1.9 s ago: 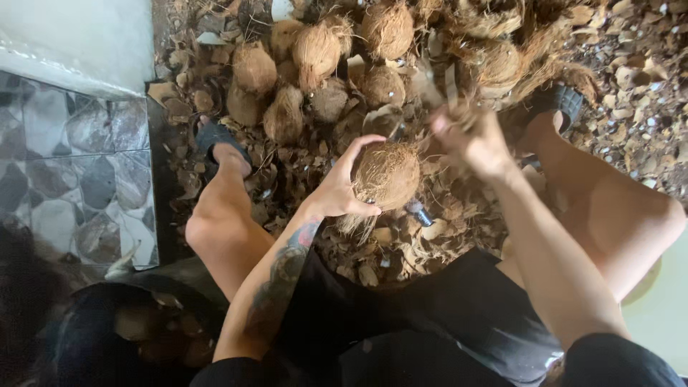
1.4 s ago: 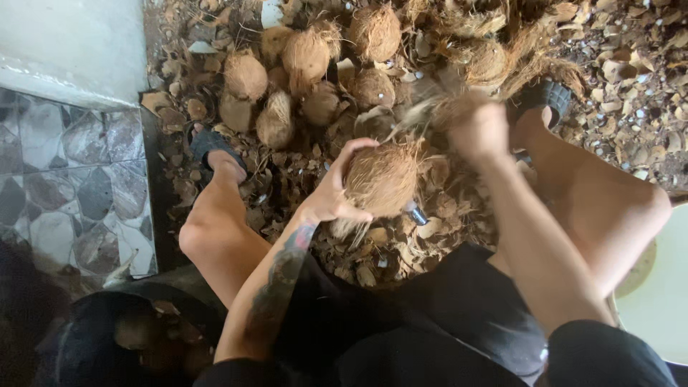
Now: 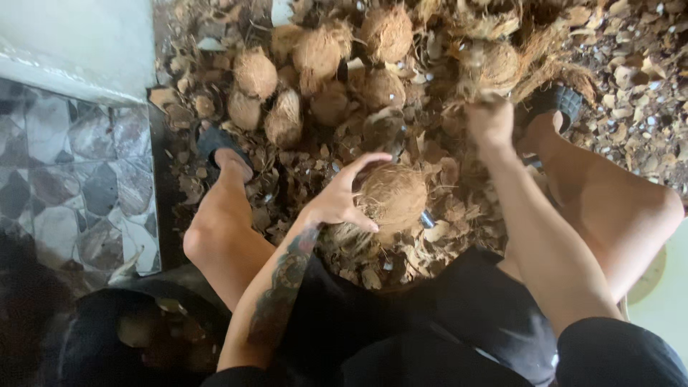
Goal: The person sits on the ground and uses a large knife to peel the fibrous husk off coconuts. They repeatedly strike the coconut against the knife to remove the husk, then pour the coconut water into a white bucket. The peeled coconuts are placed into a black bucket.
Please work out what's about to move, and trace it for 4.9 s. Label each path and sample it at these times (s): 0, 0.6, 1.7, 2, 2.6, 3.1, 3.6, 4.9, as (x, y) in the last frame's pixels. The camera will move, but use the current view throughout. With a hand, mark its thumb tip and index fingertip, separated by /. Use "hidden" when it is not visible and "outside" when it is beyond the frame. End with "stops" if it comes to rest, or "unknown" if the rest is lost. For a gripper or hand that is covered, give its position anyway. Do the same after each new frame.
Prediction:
brown fibrous coconut: (391, 198) (340, 150) (394, 175) (390, 186) (390, 169) (402, 168) (406, 156) (367, 178)
bunch of loose husk fibers: (479, 91) (467, 108) hidden hidden hidden hidden hidden hidden
left hand: (377, 236)/(390, 161) (329, 160)/(328, 144) (383, 143)/(400, 153) (403, 161)/(417, 157) (386, 133)/(401, 132) (412, 138)/(411, 133) (404, 136)/(413, 125) (350, 174)/(367, 142)
right hand: (469, 107)/(470, 101) (448, 118)/(483, 104) (418, 185)/(398, 187) (390, 184)/(385, 183) (394, 168)/(390, 167) (438, 131)/(427, 147) (481, 109)/(467, 134) (394, 157)/(385, 132)

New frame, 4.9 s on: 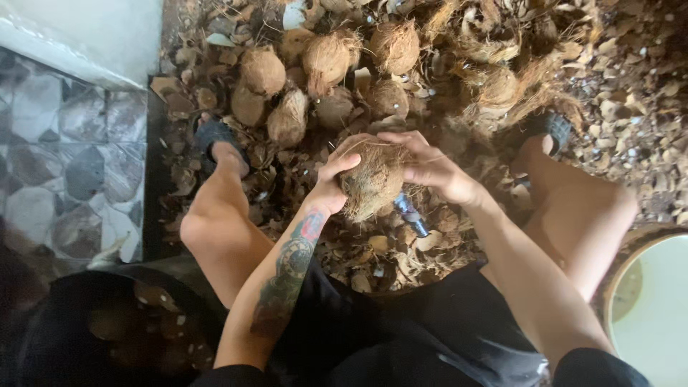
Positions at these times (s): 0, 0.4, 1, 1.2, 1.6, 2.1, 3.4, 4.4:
brown fibrous coconut: (373, 177) (378, 177) (397, 178) (396, 175) (393, 192) (383, 192) (383, 193) (383, 184)
left hand: (358, 172)/(375, 143) (372, 168)/(378, 143) (413, 179)/(413, 144) (412, 171)/(416, 134) (406, 194)/(412, 153) (387, 194)/(391, 152) (392, 199)/(393, 160) (393, 177)/(376, 161)
right hand: (402, 158)/(393, 135) (401, 165)/(399, 146) (430, 143)/(433, 149) (424, 172)/(428, 138) (413, 175)/(418, 175) (476, 120)/(472, 129) (405, 167)/(410, 168) (400, 160)/(406, 163)

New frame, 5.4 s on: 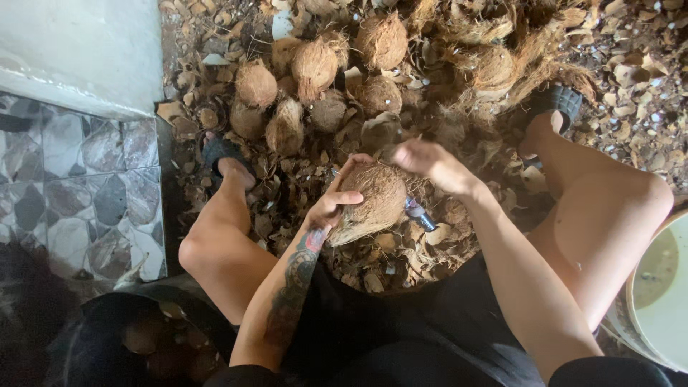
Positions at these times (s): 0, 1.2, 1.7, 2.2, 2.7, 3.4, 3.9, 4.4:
brown fibrous coconut: (372, 199) (379, 212) (379, 207) (366, 188) (366, 177) (388, 201) (392, 201) (398, 186)
left hand: (367, 200)/(373, 162) (364, 213)/(395, 184) (378, 210)/(400, 180) (344, 226)/(349, 168) (356, 157)/(369, 165) (391, 162)/(400, 170) (404, 161)/(416, 166) (398, 154)/(416, 153)
right hand: (404, 160)/(397, 157) (521, 92)/(522, 109) (414, 183)/(414, 185) (454, 164)/(458, 140) (371, 207)/(355, 197) (377, 174)/(380, 190) (414, 154)/(416, 187) (424, 128)/(410, 159)

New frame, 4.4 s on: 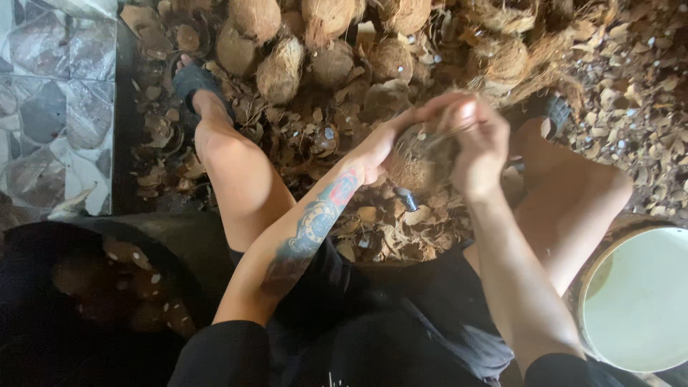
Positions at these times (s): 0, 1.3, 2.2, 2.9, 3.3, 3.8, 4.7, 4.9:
brown fibrous coconut: (419, 159) (427, 163) (418, 135) (421, 132) (419, 134) (421, 134) (428, 142) (430, 138)
pointed tuft of coconut husk: hidden (500, 111) (489, 104) (487, 75) (486, 105) (498, 114) (545, 106) (555, 111)
left hand: (426, 126)/(438, 130) (438, 179)/(440, 141) (424, 152)/(424, 105) (434, 148)/(418, 103) (431, 155)/(426, 103) (426, 165)/(427, 107) (431, 150)/(435, 111) (434, 149)/(436, 103)
right hand: (474, 102)/(445, 133) (480, 113)/(444, 145) (419, 150)/(446, 104) (454, 117)/(454, 101) (445, 102)/(464, 97) (437, 134)/(449, 109) (479, 98)/(484, 95) (505, 89)/(502, 92)

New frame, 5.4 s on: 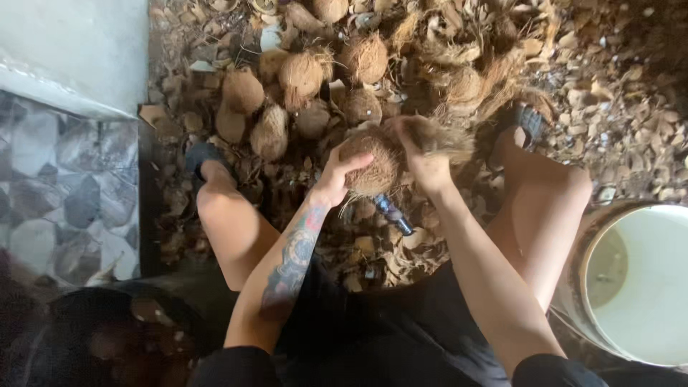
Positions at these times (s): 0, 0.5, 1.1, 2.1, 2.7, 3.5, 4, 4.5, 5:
brown fibrous coconut: (371, 162) (371, 180) (330, 190) (323, 214) (333, 213) (316, 211) (306, 230) (314, 206) (321, 210)
large knife with blue handle: (382, 202) (382, 202) (382, 202) (382, 202) (375, 199) (369, 196) (374, 202) (421, 210) (366, 256)
pointed tuft of coconut husk: (443, 140) (475, 134) (453, 117) hidden hidden hidden hidden hidden hidden
left hand: (386, 164)/(366, 147) (380, 194)/(363, 153) (306, 192)/(325, 177) (309, 214)/(321, 194) (325, 208)/(329, 189) (302, 202)/(320, 189) (271, 220)/(319, 212) (292, 196)/(306, 193) (311, 212)/(308, 199)
right hand: (374, 158)/(384, 146) (450, 126)/(436, 132) (430, 140)/(449, 120) (347, 221)/(345, 195) (358, 195)/(360, 196) (376, 240)/(387, 222) (372, 236)/(382, 223) (378, 289)/(385, 296) (368, 304)/(369, 289)

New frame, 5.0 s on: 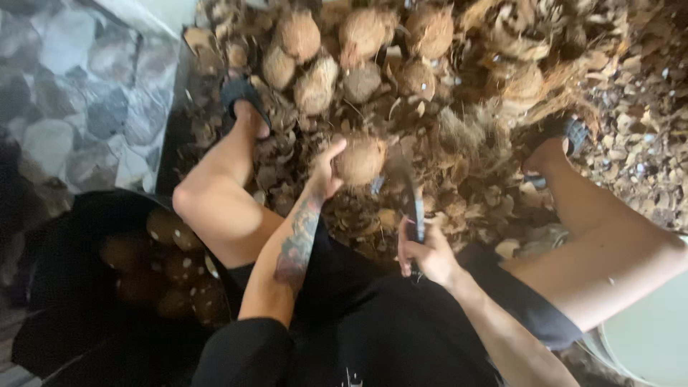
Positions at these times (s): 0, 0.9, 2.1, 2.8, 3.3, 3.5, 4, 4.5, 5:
brown fibrous coconut: (359, 158) (353, 160) (356, 159) (357, 172) (352, 165) (353, 161) stops
large knife with blue handle: (414, 204) (395, 194) (414, 209) (406, 214) (497, 281) (410, 219) (449, 200) (513, 215) (463, 181)
left hand: (351, 157)/(347, 145) (340, 145)/(343, 146) (355, 170)/(346, 147) (356, 152)/(355, 147) (341, 143)/(343, 146) (332, 138)/(350, 142) (341, 142)/(351, 146) (341, 141)/(353, 149) (335, 141)/(352, 144)
right hand: (400, 253)/(405, 238) (399, 249)/(404, 262) (439, 264)/(437, 261) (401, 251)/(405, 276) (407, 262)/(409, 260) (397, 249)/(398, 261) (409, 253)/(408, 256) (419, 255)/(425, 256) (423, 249)/(422, 258)

